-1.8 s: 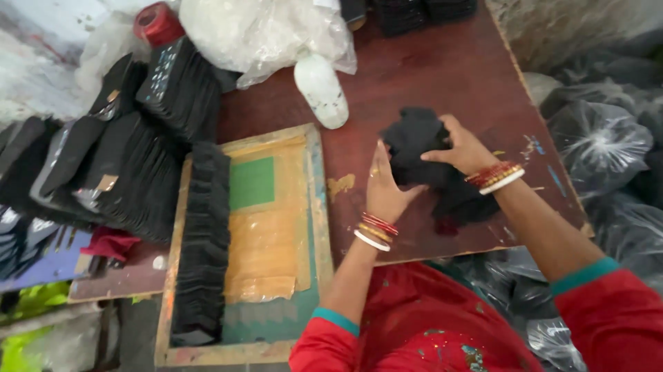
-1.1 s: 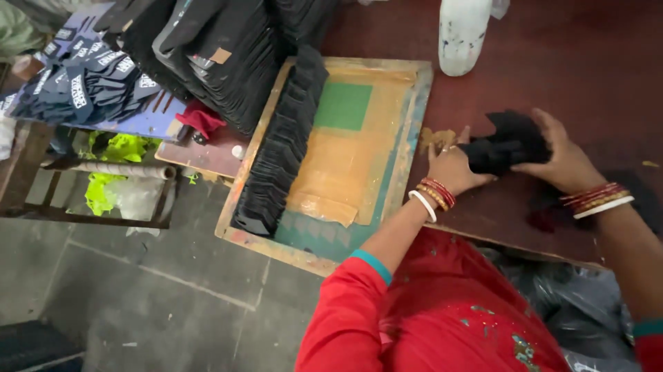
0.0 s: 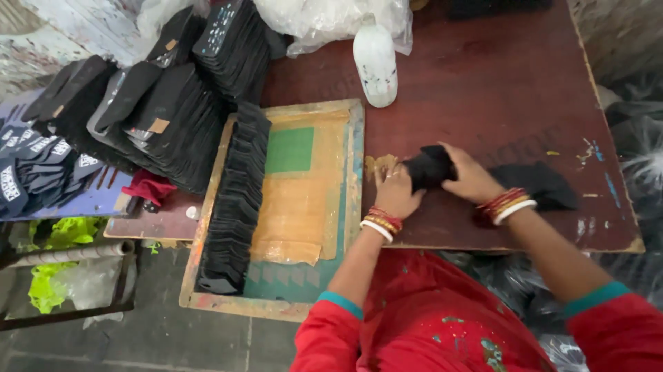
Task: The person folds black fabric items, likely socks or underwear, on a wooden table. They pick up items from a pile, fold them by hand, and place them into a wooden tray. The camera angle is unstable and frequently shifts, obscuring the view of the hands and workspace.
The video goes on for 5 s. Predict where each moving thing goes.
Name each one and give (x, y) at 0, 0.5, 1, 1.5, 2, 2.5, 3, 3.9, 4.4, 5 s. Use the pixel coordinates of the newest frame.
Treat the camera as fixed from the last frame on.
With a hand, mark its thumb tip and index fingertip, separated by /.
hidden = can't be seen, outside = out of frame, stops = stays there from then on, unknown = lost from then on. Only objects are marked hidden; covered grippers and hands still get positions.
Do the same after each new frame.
bunch of black fabric pieces: (430, 167) (422, 168) (427, 169) (428, 172) (423, 177) (422, 176) (405, 157) (225, 254) (239, 255) (236, 258)
left hand: (426, 190)/(408, 165) (420, 193)/(400, 169) (414, 194)/(404, 162) (424, 191)/(418, 168) (418, 194)/(404, 158) (409, 196)/(403, 162) (241, 277)/(225, 274) (238, 270)/(210, 265) (256, 261)/(208, 257) (255, 262)/(211, 257)
right hand: (439, 184)/(437, 142) (435, 191)/(435, 149) (450, 152)/(451, 145) (443, 182)/(452, 159) (428, 192)/(433, 154) (418, 192)/(423, 161) (402, 175)/(415, 143) (235, 268)/(229, 242) (267, 240)/(264, 245) (288, 189)/(284, 200)

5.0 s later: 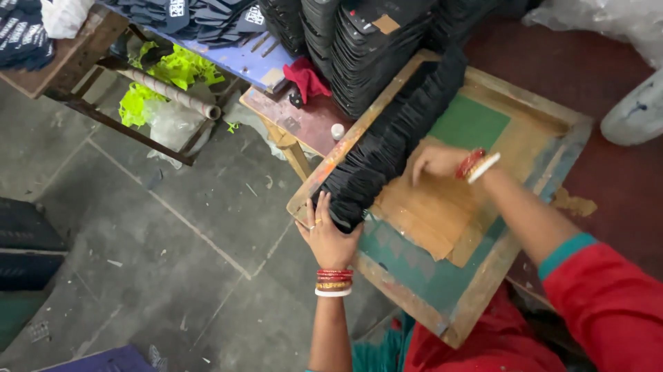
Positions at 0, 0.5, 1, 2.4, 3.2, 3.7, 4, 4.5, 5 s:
bunch of black fabric pieces: outside outside outside (655, 285) (660, 270) (648, 261) (662, 269) (656, 262) (653, 277)
left hand: (361, 224)/(326, 194) (365, 223)/(327, 191) (576, 315)/(565, 287) (638, 290)/(653, 252) outside (636, 282)/(659, 243) (648, 285)/outside outside (662, 295)/outside
right hand: (420, 170)/(408, 178) (399, 198)/(386, 201) outside outside outside outside outside outside outside

